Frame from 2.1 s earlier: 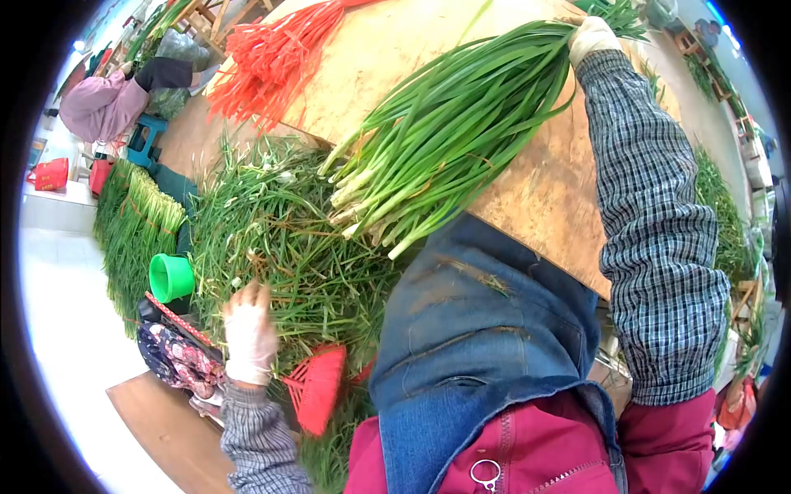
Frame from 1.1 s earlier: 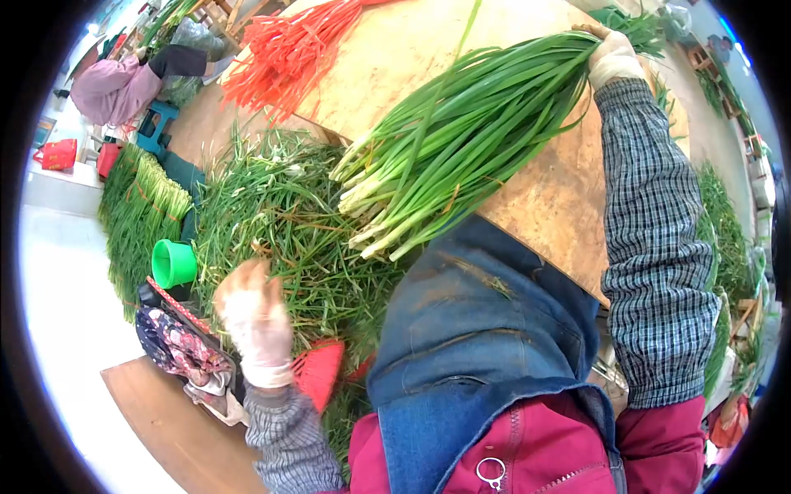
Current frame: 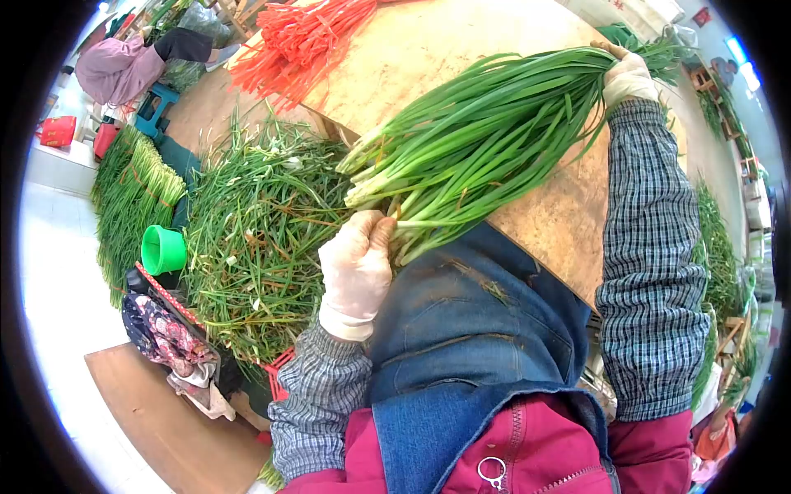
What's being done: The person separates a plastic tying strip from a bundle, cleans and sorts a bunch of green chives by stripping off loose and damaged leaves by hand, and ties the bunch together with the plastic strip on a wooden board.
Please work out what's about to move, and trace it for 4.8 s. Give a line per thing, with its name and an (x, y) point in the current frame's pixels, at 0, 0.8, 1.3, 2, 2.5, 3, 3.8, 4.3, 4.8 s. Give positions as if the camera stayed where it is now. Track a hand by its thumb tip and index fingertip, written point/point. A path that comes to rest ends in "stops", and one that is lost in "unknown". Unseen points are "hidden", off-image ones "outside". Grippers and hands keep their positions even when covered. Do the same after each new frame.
bunch of green chives: (480, 136) (477, 139) (474, 141) (466, 133) (468, 129) (474, 132) (463, 143) (447, 155) (448, 159)
left hand: (387, 225)/(386, 218) (248, 277)/(243, 266) (211, 289)/(218, 295) (412, 209)/(409, 213) (232, 321)/(228, 320) (395, 198)/(397, 177) (374, 219)/(379, 214) (359, 236)/(368, 249) (382, 246)/(382, 227)
right hand: (594, 65)/(587, 45) (596, 78)/(585, 64) (592, 84)/(585, 74) (584, 67)/(576, 53) (590, 76)/(581, 61) (595, 81)/(588, 67) (585, 85)/(575, 74) (560, 90)/(553, 78) (554, 87)/(550, 81)

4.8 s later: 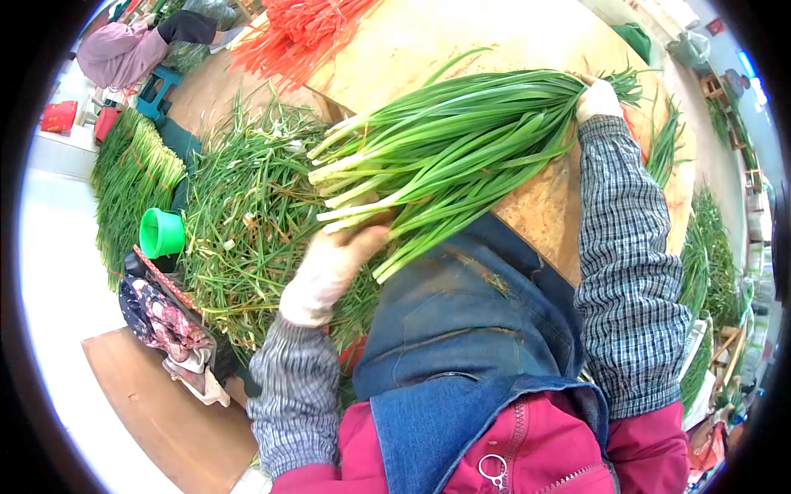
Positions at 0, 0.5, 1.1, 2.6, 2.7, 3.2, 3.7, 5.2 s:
bunch of green chives: (455, 148) (462, 149) (460, 150) (448, 147) (449, 150) (468, 124) (458, 137) (463, 152)
left hand: (385, 234)/(385, 215) (352, 239)/(355, 239) (382, 247)/(386, 233) (250, 253)/(240, 253) (367, 270)/(342, 264) (513, 164)/(509, 185) (260, 267)/(253, 255) (351, 243)/(364, 213)
right hand: (566, 81)/(563, 75) (575, 78)/(563, 70) (581, 74)/(568, 65) (562, 74)/(563, 75) (573, 69)/(567, 74) (591, 61)/(584, 59) (593, 47)/(580, 48) (590, 62)/(577, 61)

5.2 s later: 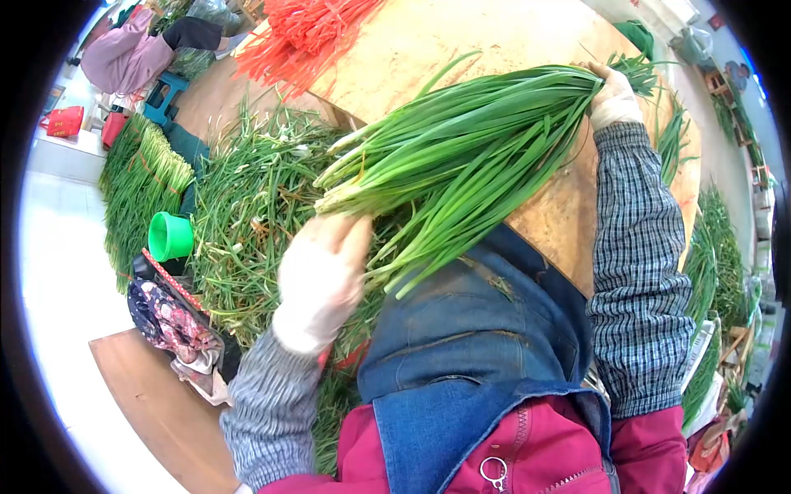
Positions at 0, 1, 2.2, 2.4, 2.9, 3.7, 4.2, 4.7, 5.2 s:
bunch of green chives: (467, 154) (480, 150) (478, 162) (475, 162) (477, 160) (478, 168) (479, 168) (485, 165) (488, 163)
left hand: (353, 246)/(366, 217) (406, 200)/(410, 194) (231, 272)/(230, 270) (234, 289)/(228, 283) (381, 197)/(386, 191) (256, 244)/(254, 243) (386, 227)/(388, 216) (367, 193)/(354, 187) (256, 246)/(252, 232)
right hand: (591, 60)/(578, 60) (595, 62)/(581, 60) (601, 81)/(589, 78) (600, 78)/(588, 75) (606, 72)/(592, 68) (600, 80)/(591, 78) (603, 81)/(591, 78) (600, 67)/(591, 67) (611, 66)/(600, 63)

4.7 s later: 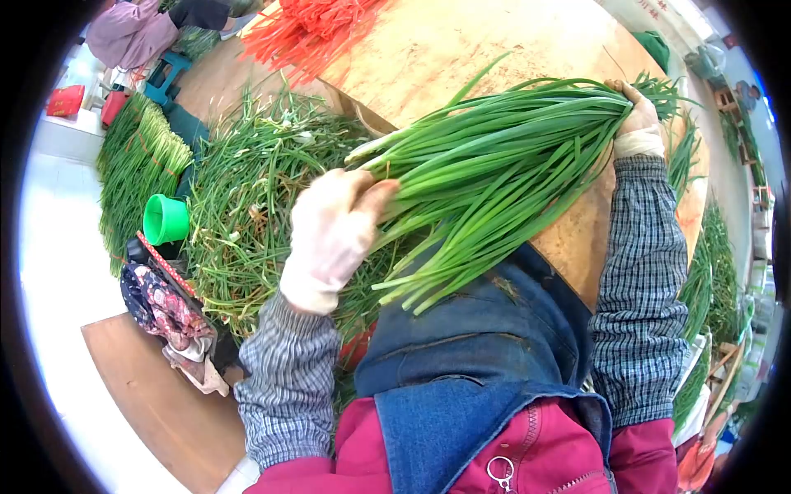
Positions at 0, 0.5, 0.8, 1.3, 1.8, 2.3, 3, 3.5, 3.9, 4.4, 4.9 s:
bunch of green chives: (497, 167) (501, 165) (505, 167) (500, 167) (500, 165) (491, 174) (498, 167) (506, 169) (505, 165) (516, 163) (507, 169)
left hand: (383, 192)/(369, 185) (258, 240)/(255, 224) (389, 211)/(386, 192) (258, 229)/(258, 221) (394, 205)/(386, 186) (341, 250)/(339, 244) (363, 185)/(355, 181) (232, 239)/(233, 242) (376, 180)/(367, 172) (191, 97)/(264, 99) (388, 188)/(386, 172)
right hand: (620, 81)/(612, 79) (632, 80)/(622, 77) (631, 80)/(624, 78) (627, 83)/(617, 78) (628, 84)/(618, 81) (615, 80)/(605, 78) (634, 84)/(625, 85) (641, 83)/(635, 84) (647, 80)/(640, 79) (652, 71)/(647, 78) (642, 82)/(637, 87)

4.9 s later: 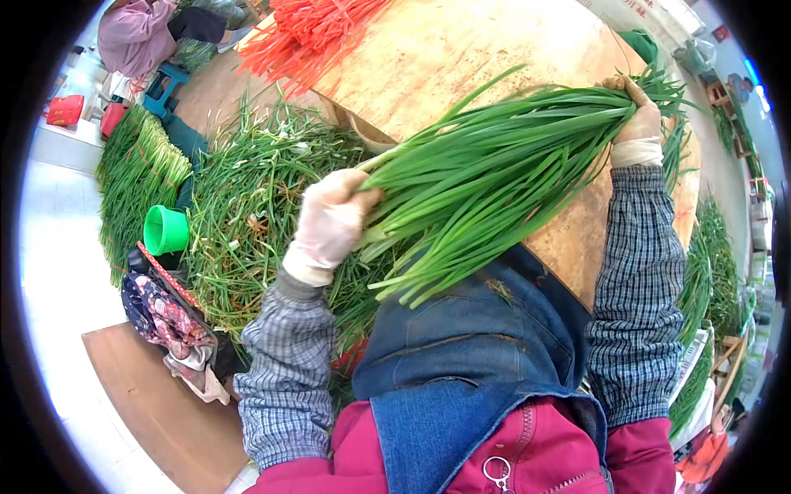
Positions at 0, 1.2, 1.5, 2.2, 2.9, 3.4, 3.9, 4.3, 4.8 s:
bunch of green chives: (494, 170) (496, 122) (507, 118) stops
single chive stalk: hidden (386, 145) (351, 165) (389, 227) (577, 198) (527, 155) (556, 164) (560, 167) (573, 177)
left hand: (377, 193)/(374, 177) (307, 182)/(318, 223) (248, 228)/(266, 261) (338, 350)/(332, 348) (414, 185)/(408, 176) (475, 209)/(474, 215) (205, 292)/(207, 295) (461, 237)/(466, 225) (557, 211)/(547, 215)
right hand: (627, 77)/(621, 82) (613, 17)/(604, 21) (608, 16)/(616, 28) (361, 307)/(355, 302) (573, 201)/(558, 219) (509, 196)/(490, 206) (537, 218)/(517, 214) (533, 234)/(515, 232) (565, 186)/(554, 199)

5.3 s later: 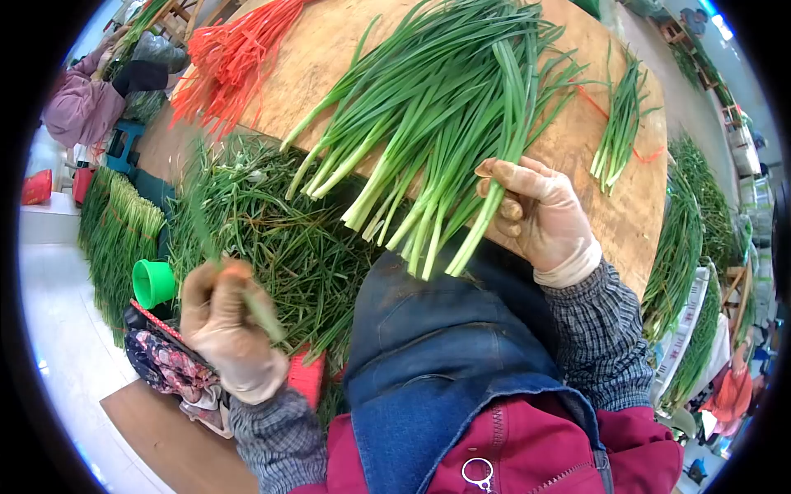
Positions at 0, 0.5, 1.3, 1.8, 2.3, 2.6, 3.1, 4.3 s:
left hand: (229, 266)/(238, 271) (376, 231)/(380, 229) (332, 221)/(337, 219) (340, 240)/(339, 237) (397, 188)/(405, 194) (295, 280)/(303, 285) (406, 231)/(402, 220) (261, 300)/(255, 290)
right hand: (502, 166)/(488, 167) (507, 166)/(517, 145) (441, 160)/(405, 124) (457, 179)/(445, 162) (454, 186)/(424, 164) (456, 185)/(429, 162) (447, 193)/(418, 171) (399, 182)/(370, 165)

